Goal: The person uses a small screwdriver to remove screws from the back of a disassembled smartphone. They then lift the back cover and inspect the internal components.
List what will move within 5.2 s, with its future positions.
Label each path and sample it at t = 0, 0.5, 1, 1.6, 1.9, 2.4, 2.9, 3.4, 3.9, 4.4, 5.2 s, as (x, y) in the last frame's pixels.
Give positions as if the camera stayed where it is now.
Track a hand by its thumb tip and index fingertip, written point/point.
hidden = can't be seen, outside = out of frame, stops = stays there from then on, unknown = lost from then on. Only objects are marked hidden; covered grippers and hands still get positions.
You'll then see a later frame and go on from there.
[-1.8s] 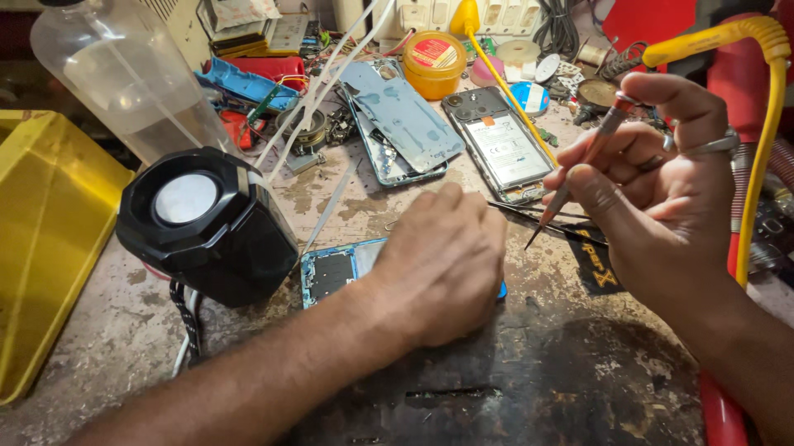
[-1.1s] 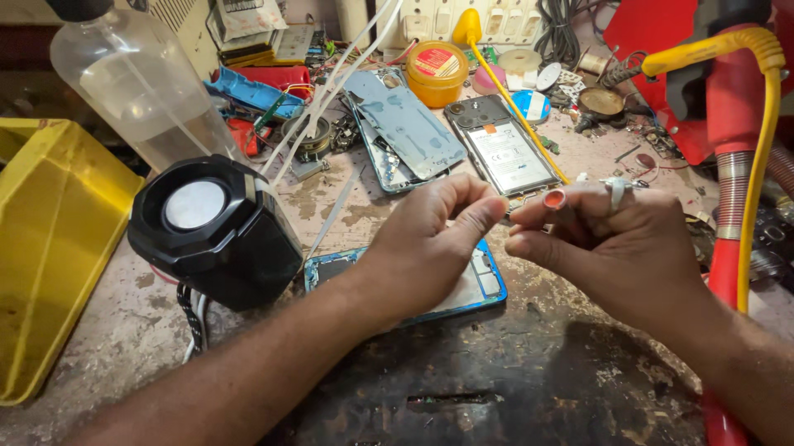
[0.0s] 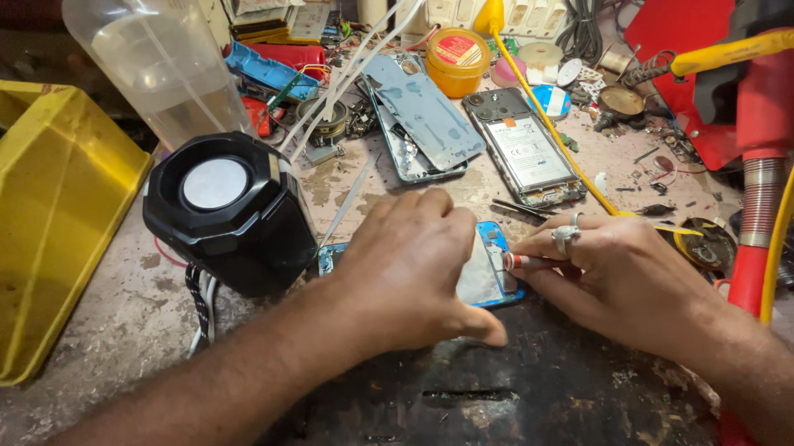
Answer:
small orange and silver screwdriver: (533, 263) (514, 269) (616, 243) (581, 237) (581, 243) (568, 252) (576, 247) (572, 253) (571, 256) (565, 256) (603, 180)
opened blue smartphone with silver interior: (471, 273) (475, 273) (474, 271) (484, 283) (484, 286) (488, 286) (364, 273) (378, 268) (385, 265) (385, 263) (448, 299)
left hand: (501, 335)/(458, 240) (488, 335)/(461, 239) (491, 336)/(463, 232) (489, 337)/(486, 276) (497, 333)/(491, 280) (493, 330)/(491, 281) (510, 321)/(506, 291) (508, 319)/(514, 299) (514, 315)/(510, 308) (501, 318)/(513, 295) (496, 312)/(493, 302)
right hand: (527, 277)/(517, 254) (527, 284)/(531, 267) (615, 258)/(594, 230) (582, 255)/(645, 183) (576, 271)/(651, 194) (558, 288)/(605, 216) (574, 254)/(639, 198) (575, 266)/(626, 206) (574, 274)/(617, 209) (566, 274)/(604, 202) (601, 198)/(666, 115)

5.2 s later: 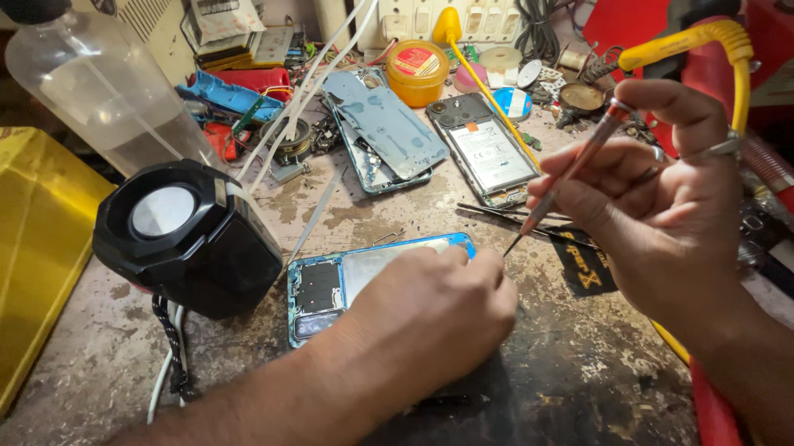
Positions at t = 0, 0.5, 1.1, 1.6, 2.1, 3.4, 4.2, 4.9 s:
small orange and silver screwdriver: (568, 175) (561, 169) (547, 195) (547, 180) (543, 194) (528, 260) (547, 274) (536, 282)
opened blue smartphone with silver interior: (370, 275) (370, 275) (370, 275) (370, 275) (370, 275) (370, 275) (474, 299) (474, 299)
left hand: (479, 313)/(475, 304) (494, 322)/(483, 306) (473, 285)/(462, 271) (446, 209)/(439, 208) (460, 217)/(454, 216) (452, 238)/(459, 238) (474, 334)/(466, 299) (469, 330)/(468, 288)
right hand: (568, 193)/(620, 108) (562, 179)/(611, 96) (539, 211)/(575, 121) (540, 194)/(580, 108) (536, 212)/(579, 123) (522, 296)/(576, 211) (531, 308)/(596, 226) (527, 308)/(559, 241)

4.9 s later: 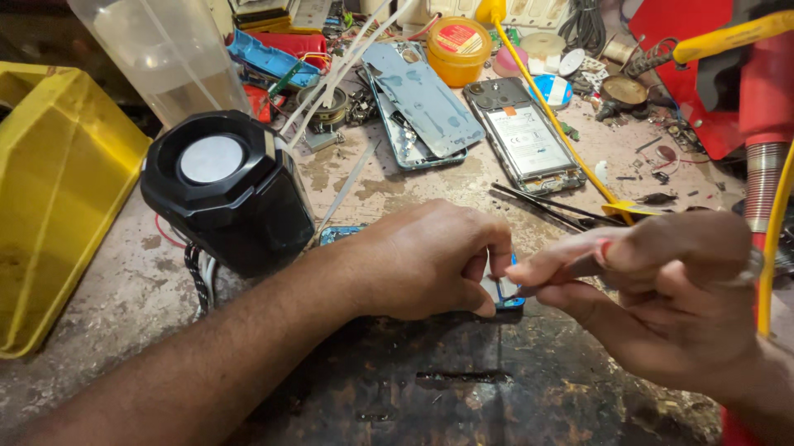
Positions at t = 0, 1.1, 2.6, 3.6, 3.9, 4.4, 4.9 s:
small orange and silver screwdriver: (564, 273) (569, 267) (564, 262) (523, 255) (519, 253) (515, 259) (512, 258)
opened blue smartphone with silver interior: (499, 285) (492, 279) (491, 282) (388, 254) (392, 257) (386, 248) (411, 267)
left hand: (487, 317)/(488, 275) (486, 323)/(503, 296) (482, 326)/(501, 291) (503, 317)/(492, 309) (505, 312)/(496, 293) (488, 309)/(477, 292) (488, 435)/(472, 412)
right hand: (550, 300)/(596, 232) (567, 281)/(627, 223) (552, 280)/(552, 280) (523, 273)/(494, 247) (521, 271)/(491, 239) (504, 275)/(491, 241) (504, 278)/(485, 246)

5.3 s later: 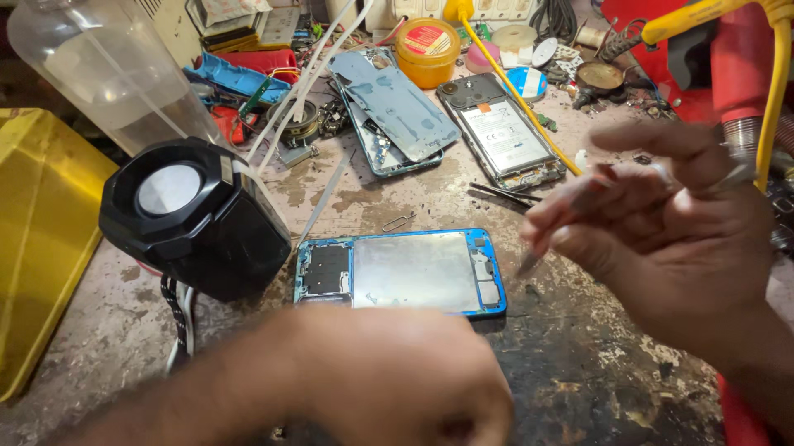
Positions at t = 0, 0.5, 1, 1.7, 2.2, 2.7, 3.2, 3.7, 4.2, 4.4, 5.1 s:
small orange and silver screwdriver: (558, 223) (543, 242) (544, 274) (456, 396) hidden hidden hidden (557, 129) (559, 183) (561, 223) (553, 243)
opened blue smartphone with silver interior: (399, 275) (481, 285) (479, 276) (344, 261) (365, 256) (365, 256) (365, 256) (365, 256) (365, 256) (466, 284) (458, 284)
left hand: outside (473, 325)/(475, 308) (463, 299)/(485, 300) (475, 312)/(465, 292) (483, 294)/(474, 298) (495, 272)/(480, 277) (508, 276)/(493, 281) (484, 292)/(468, 279) (481, 298)/(483, 280) (471, 333)/(482, 296) (482, 333)/(480, 280)
right hand: (560, 234)/(591, 147) (558, 254)/(614, 182) (545, 297)/(571, 228) (512, 297)/(500, 286) outside/(576, 430) outside/(595, 434) (626, 442)/(592, 381) (596, 185)/(581, 107) (547, 223)/(586, 92) (535, 261)/(571, 154) (536, 287)/(557, 193)

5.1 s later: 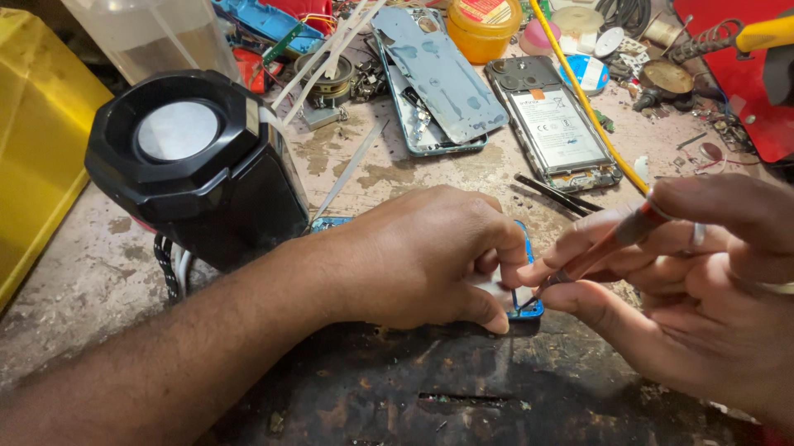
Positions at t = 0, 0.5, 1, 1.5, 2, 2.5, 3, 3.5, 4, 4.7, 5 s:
small orange and silver screwdriver: (595, 253) (591, 276) (622, 202) (588, 202) (589, 203) (543, 220) (548, 210) (556, 214) (545, 205) (550, 221) (549, 217)
opened blue smartphone with silver interior: (496, 285) (503, 283) (485, 271) (486, 271) (490, 273) (489, 263) (482, 260) (478, 265) (466, 283) (465, 291) (467, 295)
left hand: (499, 337)/(504, 280) (496, 303)/(522, 300) (492, 292)/(495, 245) (501, 304)/(489, 250) (500, 305)/(481, 261) (477, 375)/(509, 313) (475, 386)/(520, 305) (455, 403)/(505, 309) (482, 356)/(480, 300) (484, 264)/(481, 250) (486, 269)/(478, 258)
right hand: (564, 296)/(617, 198) (575, 317)/(646, 230) (605, 232)/(700, 133) (577, 226)/(652, 127) (576, 230)/(645, 138) (534, 250)/(590, 163) (543, 251)/(606, 157) (533, 239)/(622, 151) (542, 241)/(590, 150) (543, 242)/(622, 160) (537, 230)/(613, 141)

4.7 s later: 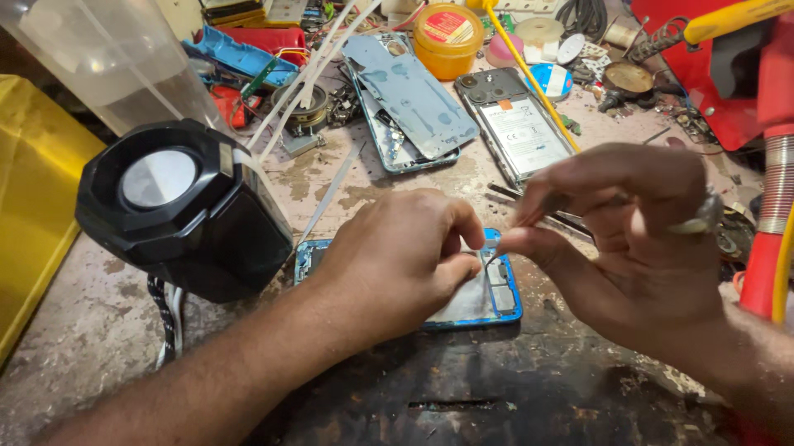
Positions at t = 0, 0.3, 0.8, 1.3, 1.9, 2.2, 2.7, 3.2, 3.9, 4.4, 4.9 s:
small orange and silver screwdriver: (526, 223) (523, 220) (528, 215) (521, 190) (557, 151) (536, 168) (530, 186) (546, 194) (539, 194) (541, 192) (542, 177)
opened blue smartphone with silver interior: (453, 297) (455, 301) (456, 304) (465, 301) (431, 294) (431, 294) (431, 294) (454, 299) (466, 299) stops
left hand: (471, 269)/(468, 255) (473, 273)/(465, 263) (476, 273)/(480, 261) (479, 269)/(473, 261) (470, 258)/(470, 235) (465, 199)/(448, 191) (460, 208)/(463, 212) (480, 258)/(481, 248) (471, 249)/(492, 242) (478, 259)/(488, 249) (487, 257)/(483, 248)
right hand: (524, 243)/(586, 160) (516, 232)/(574, 143) (516, 221)/(571, 123) (513, 222)/(564, 117) (538, 177)/(612, 70) (526, 192)/(587, 94) (519, 213)/(579, 113) (523, 205)/(609, 126) (515, 219)/(573, 117) (513, 233)/(569, 123) (505, 218)/(558, 107)

